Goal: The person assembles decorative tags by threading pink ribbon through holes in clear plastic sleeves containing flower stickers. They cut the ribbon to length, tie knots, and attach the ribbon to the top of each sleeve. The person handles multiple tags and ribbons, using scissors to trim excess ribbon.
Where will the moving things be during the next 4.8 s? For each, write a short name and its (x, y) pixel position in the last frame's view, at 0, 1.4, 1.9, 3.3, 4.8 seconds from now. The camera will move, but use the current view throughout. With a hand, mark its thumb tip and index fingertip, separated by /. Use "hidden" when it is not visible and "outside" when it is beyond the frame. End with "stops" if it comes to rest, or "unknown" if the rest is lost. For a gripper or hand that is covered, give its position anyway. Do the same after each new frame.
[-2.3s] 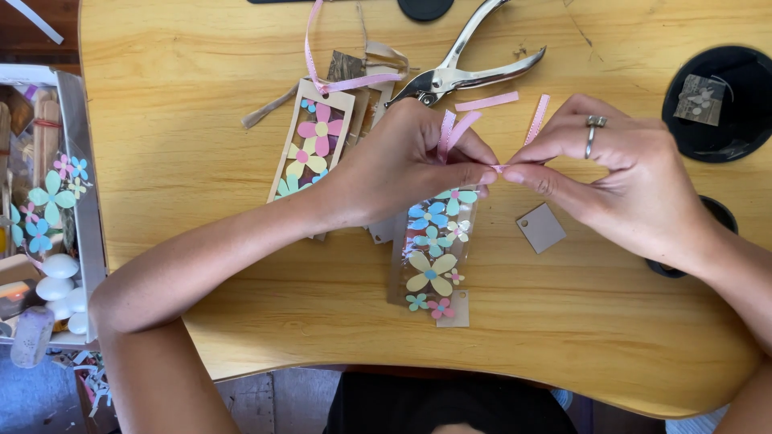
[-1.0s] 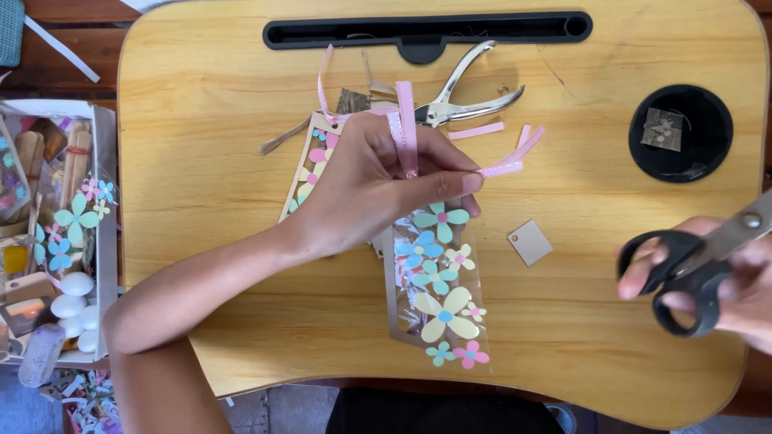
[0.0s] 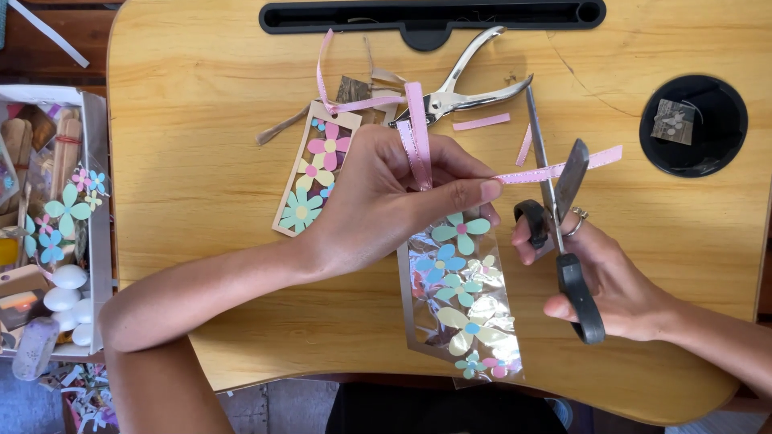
clear flower sticker sleeve with pink ribbon: (462, 289) (464, 292) (465, 291) (435, 260) (418, 264)
black-handled scissors: (556, 223) (556, 225) (554, 222) (538, 228) (527, 225)
brown cardboard-framed window tag: (417, 301) (421, 303) (420, 302) (475, 266) (459, 277)
left hand: (496, 188)/(500, 191) (498, 193)/(502, 197) (500, 196)/(504, 197) (503, 197)/(514, 188) (500, 197)/(505, 207)
right hand: (552, 307)/(517, 242) (554, 297)/(531, 253) (555, 296)/(530, 254) (536, 301)/(527, 261) (533, 305)/(536, 282)

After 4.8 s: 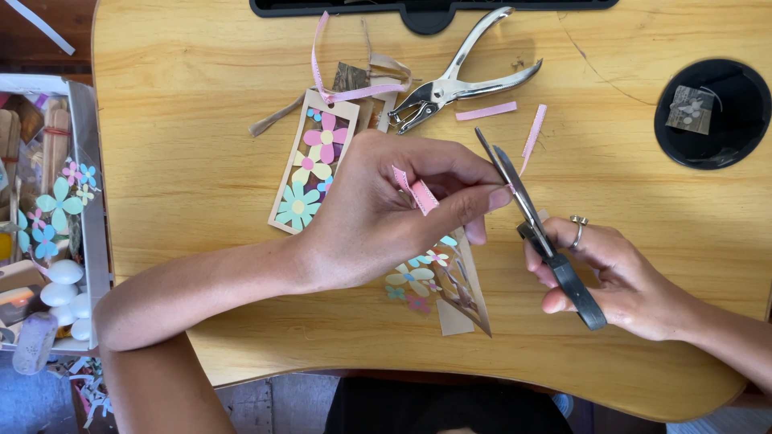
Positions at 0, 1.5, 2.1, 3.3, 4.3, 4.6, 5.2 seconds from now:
clear flower sticker sleeve with pink ribbon: (417, 265) (437, 267) (435, 241) (467, 259) (441, 255) (441, 254) (432, 257)
black-handled scissors: (533, 219) (599, 100) (688, 87) (612, 177) (640, 117) (641, 113) (661, 107)
brown cardboard-framed window tag: (461, 280) (472, 292) (475, 261) (495, 270) (454, 276) (453, 275) (444, 278)
left hand: (506, 194)/(511, 205) (532, 225)/(533, 218) (502, 198)/(521, 168) (496, 187)/(533, 165) (504, 199)/(518, 202) (504, 195)/(517, 205) (503, 200)/(510, 220)
right hand: (538, 302)/(541, 279) (510, 172)/(529, 146) (579, 144)/(600, 96) (520, 186)/(539, 163) (519, 159)/(560, 148) (519, 154)/(555, 149) (541, 147)/(565, 140)

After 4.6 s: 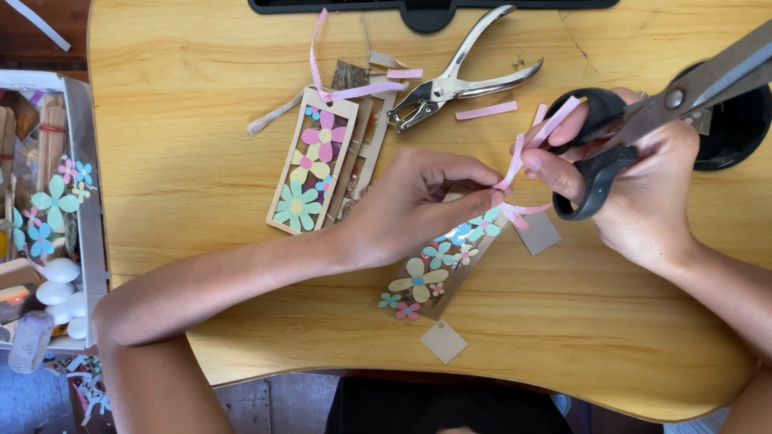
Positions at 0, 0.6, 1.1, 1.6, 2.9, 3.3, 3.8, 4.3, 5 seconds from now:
clear flower sticker sleeve with pink ribbon: (442, 256) (432, 259) (435, 258) (435, 258) (436, 280) (436, 283) (434, 281) (435, 285) (397, 249)
black-handled scissors: (645, 116) (666, 110) (638, 122) (638, 142) (614, 232) (613, 229) (611, 229) (613, 231) (637, 253)
brown cardboard-framed window tag: (454, 277) (444, 280) (446, 280) (448, 280) (458, 279) (458, 281) (456, 281) (456, 285) (423, 259)
left hand: (506, 197)/(518, 207) (505, 202)/(511, 223) (504, 198)/(513, 213) (514, 198)/(529, 190) (522, 222)/(533, 225) (525, 224)/(538, 222) (520, 220)/(534, 217) (521, 222)/(532, 221) (422, 161)/(432, 142)
right hand: (521, 156)/(557, 151) (544, 149)/(567, 142) (521, 169)/(550, 154) (518, 172)/(564, 164) (656, 316)/(609, 252) (652, 306)/(608, 252) (648, 301)/(622, 258) (643, 297)/(624, 262) (685, 274)/(676, 224)

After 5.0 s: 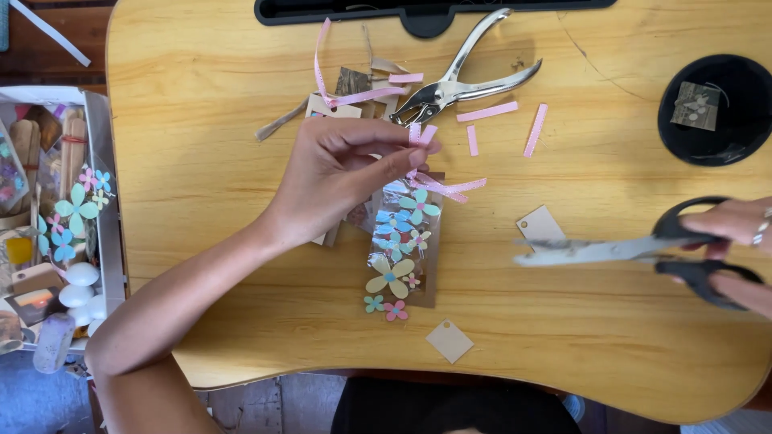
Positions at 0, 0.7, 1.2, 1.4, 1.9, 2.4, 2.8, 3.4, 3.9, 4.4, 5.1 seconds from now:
clear flower sticker sleeve with pink ribbon: (399, 246) (411, 253) (426, 267) (436, 272) (450, 242) (448, 256) (446, 262) (454, 259) (465, 257) (467, 262) (487, 251)
black-handled scissors: (645, 250) (545, 286) (529, 283) (539, 279) stops
brown cardboard-framed window tag: (425, 256) (430, 268) (445, 278) (443, 290) (437, 290) (433, 296) (432, 295) (432, 297) (418, 297) stops
left hand: (422, 160)/(431, 141) (420, 192)/(433, 157) (430, 215)/(438, 164) (451, 224)/(460, 176) (498, 212)/(507, 172) (505, 216)/(514, 206) (514, 219)/(528, 210) (511, 215)/(523, 205) (511, 217)/(521, 208) (513, 208)/(527, 213) (501, 188)/(514, 193)
right hand: (696, 271)/(685, 219) (593, 312)/(593, 284) (544, 297)/(555, 267) (505, 265)/(519, 202) (525, 193)/(509, 176) (547, 176)/(541, 174) (527, 200)/(538, 182) (528, 218)/(511, 169) (530, 181)/(522, 185) (529, 187)/(534, 182) (527, 201)/(530, 192)

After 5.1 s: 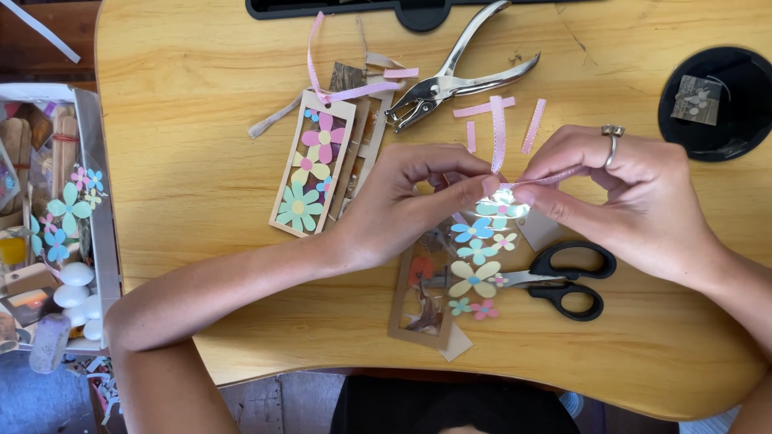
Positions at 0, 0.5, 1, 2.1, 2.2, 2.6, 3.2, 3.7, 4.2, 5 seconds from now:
clear flower sticker sleeve with pink ribbon: (480, 251) (481, 273) (475, 279) (458, 274) (458, 269) (405, 231) (401, 235) (403, 235) (419, 228) (516, 135)
pink ribbon strip: (481, 108) (481, 108) (481, 108) (481, 108) (481, 108) (481, 108) (535, 138) (573, 159) (612, 180) (691, 223)
pink ribbon strip: (533, 125) (533, 125) (533, 125) (533, 125) (533, 125) (533, 125) (499, 154) (609, 168) (630, 193) (677, 249)
left hand: (493, 187)/(507, 192) (506, 220)/(517, 224) (509, 232)/(519, 231) (497, 223)/(503, 230) (492, 216)/(498, 225) (451, 170)/(433, 193) (445, 176)/(430, 194) (448, 175)/(433, 196) (458, 166)/(458, 177) (442, 138)/(464, 117)
right hand: (520, 199)/(524, 190) (528, 193)/(540, 180) (516, 219)/(507, 194) (538, 177)/(541, 162) (558, 156)/(559, 128) (524, 135)/(501, 115) (559, 165)/(516, 153) (681, 231)/(596, 176) unknown

